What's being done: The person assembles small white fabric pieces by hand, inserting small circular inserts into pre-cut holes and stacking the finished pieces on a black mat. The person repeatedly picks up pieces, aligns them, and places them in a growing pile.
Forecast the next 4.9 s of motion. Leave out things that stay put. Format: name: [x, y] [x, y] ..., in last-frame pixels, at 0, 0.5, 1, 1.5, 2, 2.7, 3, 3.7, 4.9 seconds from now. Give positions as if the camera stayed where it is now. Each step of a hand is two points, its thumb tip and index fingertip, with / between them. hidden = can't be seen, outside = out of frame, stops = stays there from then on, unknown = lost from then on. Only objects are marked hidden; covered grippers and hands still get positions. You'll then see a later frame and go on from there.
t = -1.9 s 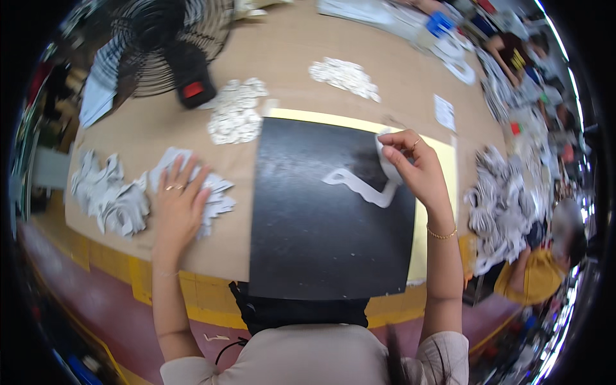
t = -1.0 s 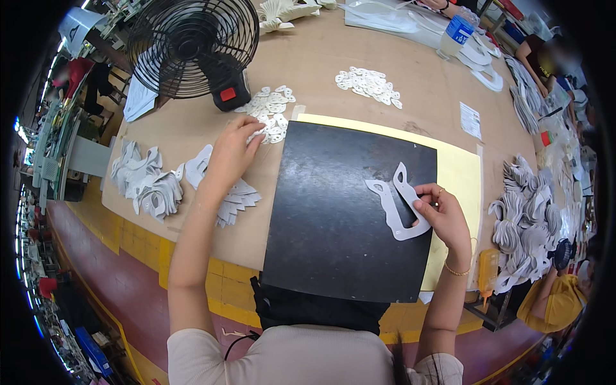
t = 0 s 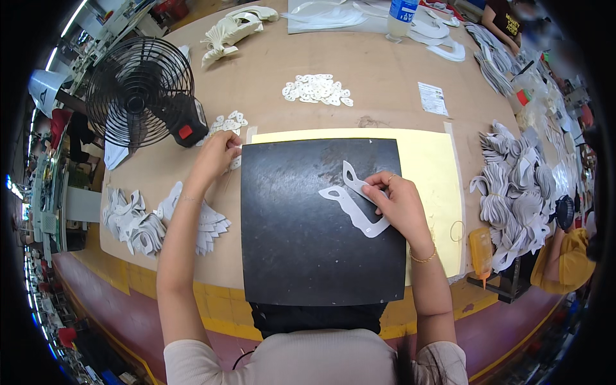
light grey U-shaped fabric piece: [373, 229] [372, 228] [368, 228] [354, 222] [354, 221] [364, 217] [372, 223] [337, 298] [375, 258]
small white two-hole insert: hidden [235, 142] [280, 165] stops
small white two-hole insert: hidden hidden hidden hidden [326, 96] [321, 141] [324, 116] [317, 203] [342, 240]
left hand: [236, 150]/[236, 145] [234, 143]/[231, 138] [307, 126]/[309, 113] [331, 108]/[327, 98] [331, 102]/[328, 95] [325, 144]/[322, 140] [320, 114]/[319, 112] [311, 206]/[315, 198] [329, 279]/[332, 270]
right hand: [365, 186]/[367, 185] [366, 188]/[368, 187] [362, 188]/[363, 185] [357, 191]/[360, 189] [358, 184]/[358, 179] [368, 179]/[365, 176] [371, 180]/[369, 179] [338, 293]/[331, 291] [354, 238]/[355, 234]

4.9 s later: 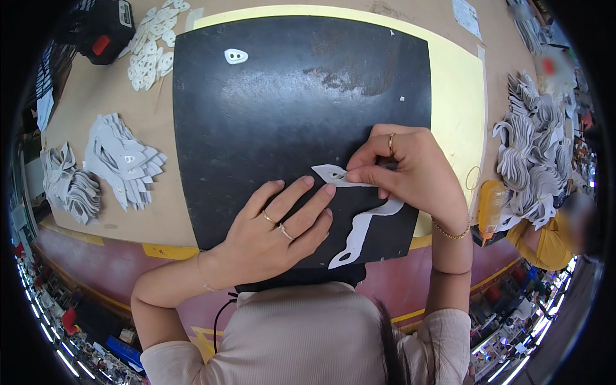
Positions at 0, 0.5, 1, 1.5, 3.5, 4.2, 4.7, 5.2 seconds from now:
light grey U-shaped fabric piece: [383, 208] [383, 208] [383, 209] [384, 207] [385, 204] [387, 193] stops
left hand: [315, 230]/[320, 219] [311, 229]/[317, 224] [311, 229]/[317, 224] [312, 230]/[319, 224] [308, 237]/[306, 235] [306, 230]/[308, 231] stops

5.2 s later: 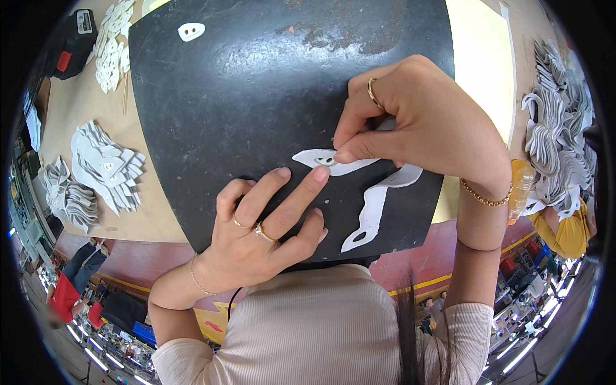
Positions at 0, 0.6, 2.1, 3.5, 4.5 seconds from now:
light grey U-shaped fabric piece: [400, 178] [402, 178] [382, 184] [320, 259] [311, 277]
small white two-hole insert: [326, 160] [327, 160] [331, 157] [302, 246] [303, 266]
left hand: [310, 228]/[308, 221] [308, 223]/[308, 221] [310, 218]/[304, 226] [278, 274]/[291, 250] [292, 281]/[287, 267]
right hand: [354, 148]/[351, 136] [351, 151]/[353, 139] [361, 152]/[369, 133] [323, 264]/[325, 244] [314, 281]/[307, 267]

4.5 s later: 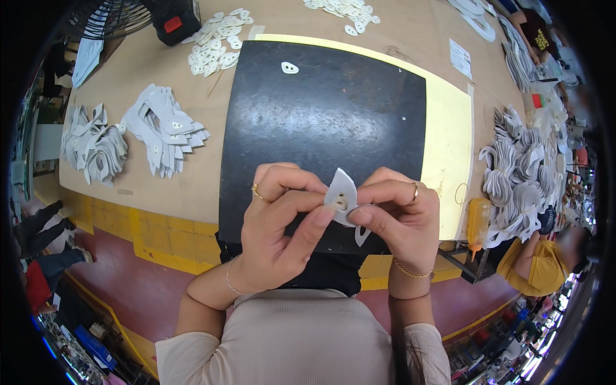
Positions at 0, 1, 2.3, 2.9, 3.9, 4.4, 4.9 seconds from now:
light grey U-shaped fabric piece: [345, 210] [341, 193] [343, 198] [352, 203] [356, 199] [364, 206] [367, 210]
small white two-hole insert: [341, 201] [340, 204] [340, 210] [347, 211] [351, 208] [360, 215] [362, 221]
left hand: [331, 214]/[328, 205] [337, 221]/[335, 202] [330, 227]/[340, 213] [335, 227]/[339, 217] [342, 226]/[339, 217] [350, 233]/[347, 227] [350, 240]/[347, 232]
right hand: [346, 214]/[345, 198] [343, 213]/[346, 205] [341, 220]/[344, 213] [353, 219]/[358, 205] [351, 215]/[366, 207] [356, 224]/[373, 213] [360, 229]/[372, 216]

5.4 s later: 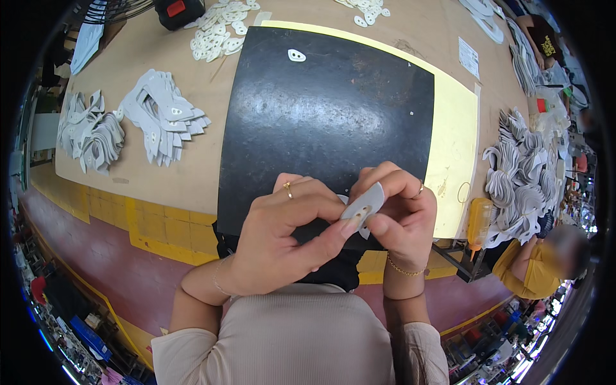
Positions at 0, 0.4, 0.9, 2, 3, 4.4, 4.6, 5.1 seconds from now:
light grey U-shaped fabric piece: [367, 203] [367, 203] [366, 204] [366, 211] [352, 210] [328, 221] [324, 220] [330, 211]
small white two-hole insert: [361, 213] [362, 214] [362, 214] [362, 221] [357, 212] [346, 225] [344, 222] [344, 216]
left hand: [349, 231]/[347, 224] [350, 229]/[349, 223] [352, 229]/[349, 226] [348, 233]/[344, 231] [347, 223]/[336, 224] [331, 240]/[314, 230] [329, 233]/[316, 226] [332, 229]/[323, 225]
right hand: [358, 224]/[367, 205] [361, 226]/[362, 204] [357, 227]/[363, 214] [362, 222]/[366, 215] [364, 213]/[364, 206] [362, 226]/[357, 224] [359, 224]/[354, 222] [355, 221]/[351, 210]

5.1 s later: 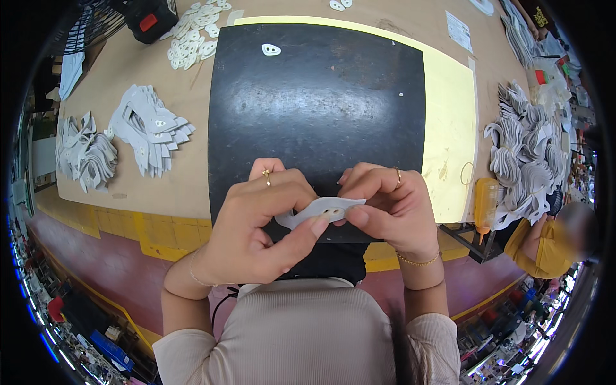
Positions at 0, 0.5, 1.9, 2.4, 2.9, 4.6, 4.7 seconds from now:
light grey U-shaped fabric piece: [316, 209] [319, 204] [335, 207] [340, 219] [338, 211] stops
small white two-hole insert: [331, 213] [331, 206] [336, 194] [332, 205] [332, 194] stops
left hand: [319, 228]/[310, 224] [324, 219]/[323, 215] [315, 185]/[323, 178] [315, 195]/[325, 192] [311, 195]/[320, 197] [319, 210]/[326, 205] [319, 210]/[326, 204]
right hand: [344, 217]/[339, 206] [342, 212]/[339, 199] [343, 198]/[345, 192] [341, 204]/[342, 204] [341, 194]/[343, 192] [340, 199]/[348, 196] [339, 198]/[348, 196]

